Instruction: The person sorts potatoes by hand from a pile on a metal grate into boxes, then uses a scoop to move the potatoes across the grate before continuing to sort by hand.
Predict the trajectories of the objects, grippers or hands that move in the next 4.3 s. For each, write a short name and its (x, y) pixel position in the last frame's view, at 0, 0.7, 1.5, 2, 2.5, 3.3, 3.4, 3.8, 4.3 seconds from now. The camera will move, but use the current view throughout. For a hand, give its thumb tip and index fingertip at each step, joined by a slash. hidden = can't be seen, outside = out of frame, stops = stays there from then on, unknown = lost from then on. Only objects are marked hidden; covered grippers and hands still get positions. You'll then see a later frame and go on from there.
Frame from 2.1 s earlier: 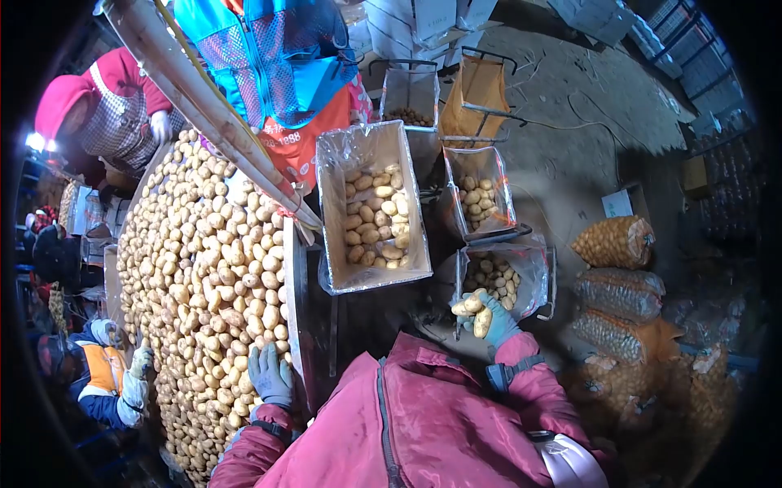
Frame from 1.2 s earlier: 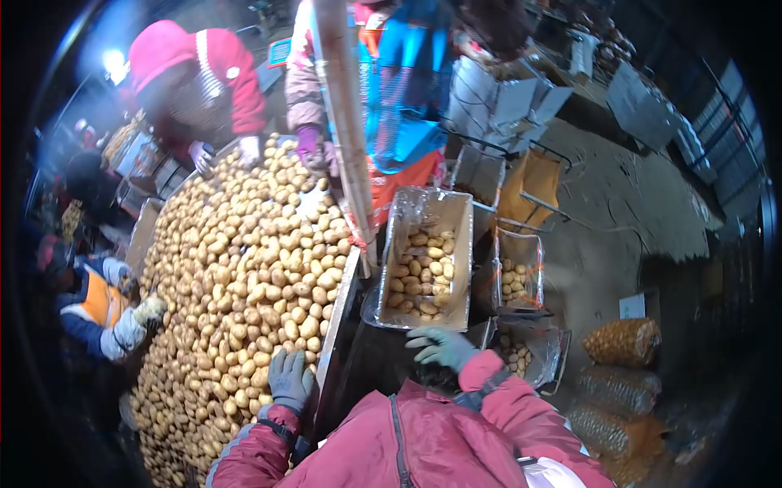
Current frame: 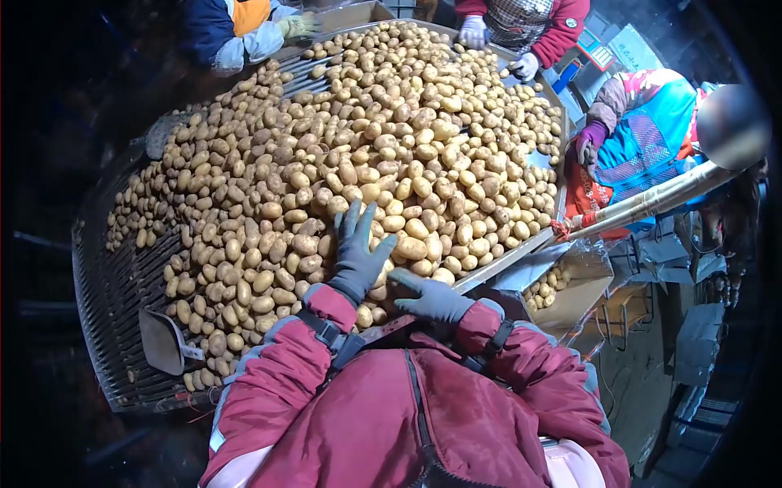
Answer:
blemished oblong potato: hidden hidden hidden hidden (456, 138) (528, 308) (530, 319) (523, 350) (543, 404)
left hand: (391, 241)/(373, 206) (468, 174)/(461, 150) (445, 166)/(420, 135) (350, 216)/(330, 193) (341, 226)/(326, 209) (353, 219)/(332, 205) stops
right hand: (397, 308)/(390, 272) (477, 198)/(476, 186) (482, 168)/(479, 171) (421, 118)/(418, 101) (459, 126)/(440, 132) (535, 301)/(517, 289) (542, 314)/(524, 302) (537, 340)/(519, 334) (556, 395)/(544, 396)

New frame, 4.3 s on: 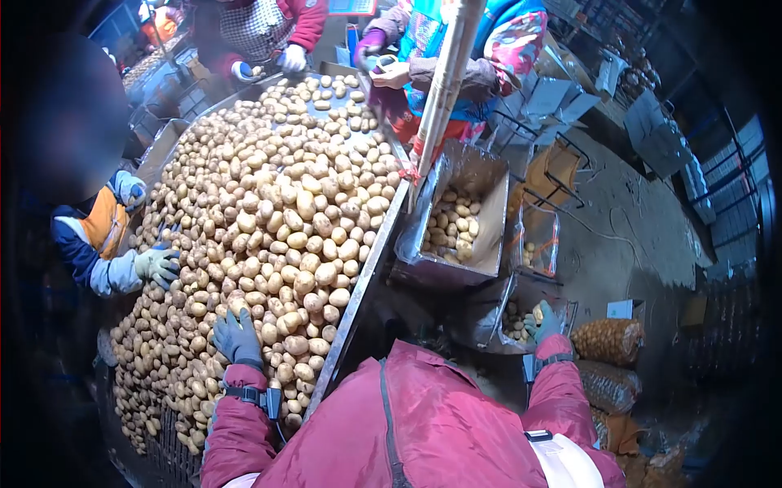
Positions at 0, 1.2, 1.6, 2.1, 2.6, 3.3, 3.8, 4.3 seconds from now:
right hand: (542, 299)/(533, 308) (250, 352)/(241, 335) (266, 331)/(257, 327) (275, 321)/(270, 320) (280, 323)/(274, 323) (283, 279)/(278, 275) (290, 219)/(299, 193) (291, 215)/(284, 220)

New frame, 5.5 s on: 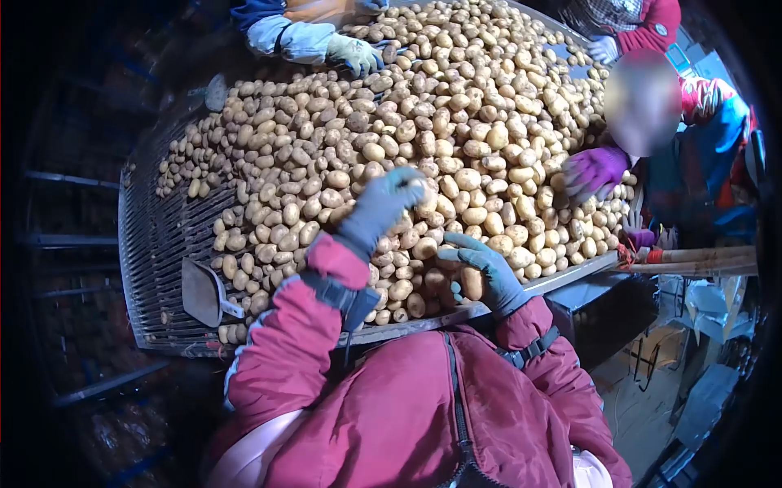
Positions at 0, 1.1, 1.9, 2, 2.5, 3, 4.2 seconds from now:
smooth oval yellow potato: (470, 282) (581, 349) (553, 356) (555, 362) (526, 377) (564, 366) (525, 332)
pale potato: (420, 193) (592, 320) (566, 330) (562, 331) (570, 342) hidden hidden
pinkish potato: hidden (428, 171) (564, 307) (569, 304) (587, 323) hidden hidden
left hand: (427, 197)/(427, 184) (431, 180)/(426, 166) (571, 325)/(572, 301) (573, 323)/(576, 304) (582, 342)/(591, 329) (567, 332)/(573, 323) (526, 333)/(533, 311)
right hand: (464, 255)/(453, 240) (600, 324)/(582, 318) (561, 334)/(568, 321) (571, 339)/(571, 330) (547, 364)/(536, 354) (582, 368)/(575, 349) (534, 315)/(533, 296)

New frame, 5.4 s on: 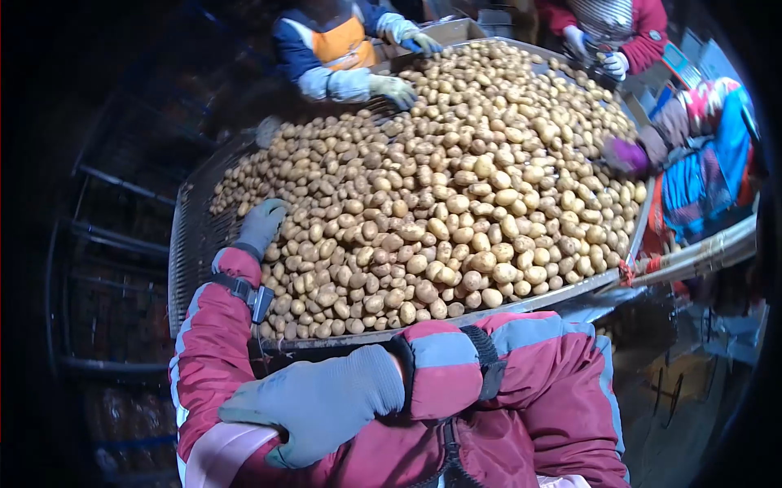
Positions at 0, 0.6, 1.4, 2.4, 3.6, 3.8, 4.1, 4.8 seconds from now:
gray scoop: (238, 290) (238, 290) (238, 290) (226, 283) (240, 205) (252, 202) (250, 199) (291, 161)
left hand: (282, 210)/(282, 203) (247, 280)/(244, 273) (283, 337)/(282, 331) (245, 293)/(258, 294) (249, 221)/(233, 222) (261, 223)/(245, 219) (268, 217)/(260, 207) (283, 198)/(265, 174)
right hand: (282, 462)/(254, 423) outside/(283, 480) outside (335, 227)/(337, 224) (426, 202)/(436, 188) (426, 203)/(435, 188) (416, 205)/(423, 186) (411, 207)/(418, 187)

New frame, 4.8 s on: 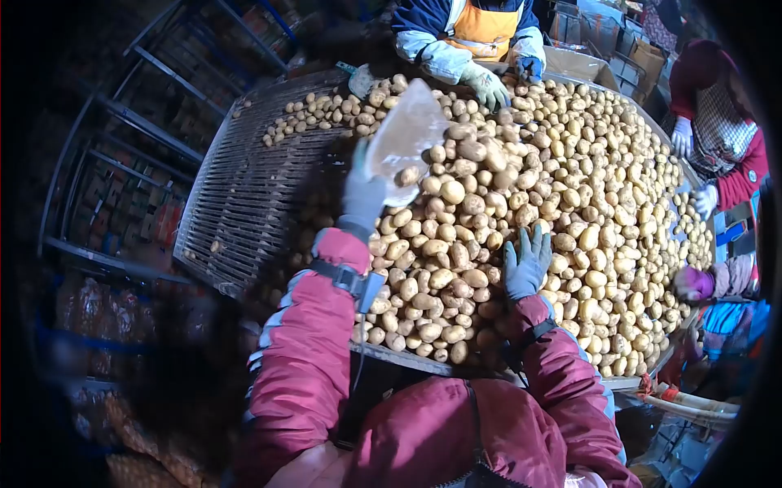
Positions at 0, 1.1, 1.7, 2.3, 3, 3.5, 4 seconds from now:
gray scoop: (404, 140) (357, 184) (304, 199) (350, 183) (462, 170) (560, 186) (534, 226)
left hand: (375, 177)/(364, 140) (318, 221)/(304, 199) (296, 233)/(288, 228) (351, 241)/(330, 216) (457, 229)/(456, 199) (560, 230)/(539, 166) (506, 291)/(517, 243)
right hand: (509, 247)/(524, 230) (512, 249)/(523, 230) (514, 247)/(525, 230) (511, 247)/(524, 228) (533, 258)/(537, 241) (559, 289)/(551, 276) (512, 273)/(507, 258)

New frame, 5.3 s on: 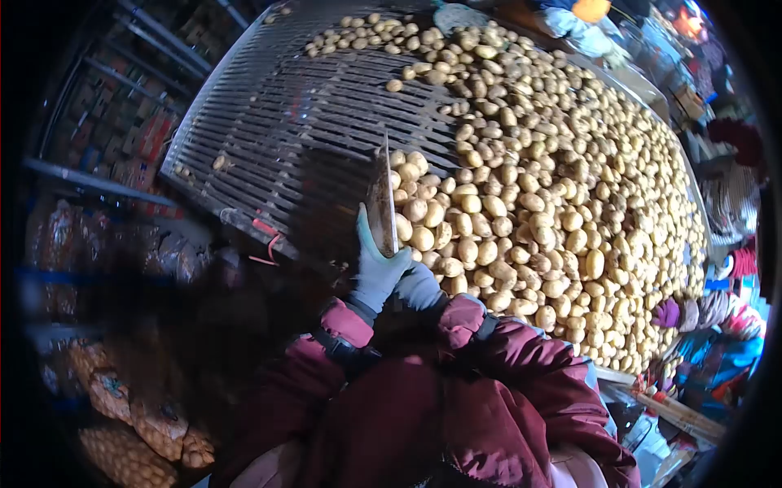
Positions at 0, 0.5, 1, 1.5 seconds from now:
gray scoop: (382, 201) (539, 204) (650, 242) (673, 238)
left hand: (409, 250)/(365, 202) (539, 263)/(511, 202) (634, 291)/(639, 224) (629, 286)/(635, 243)
right hand: (389, 276)/(385, 270) (496, 278)/(494, 273) (580, 284)/(578, 278) (646, 290)/(645, 282)

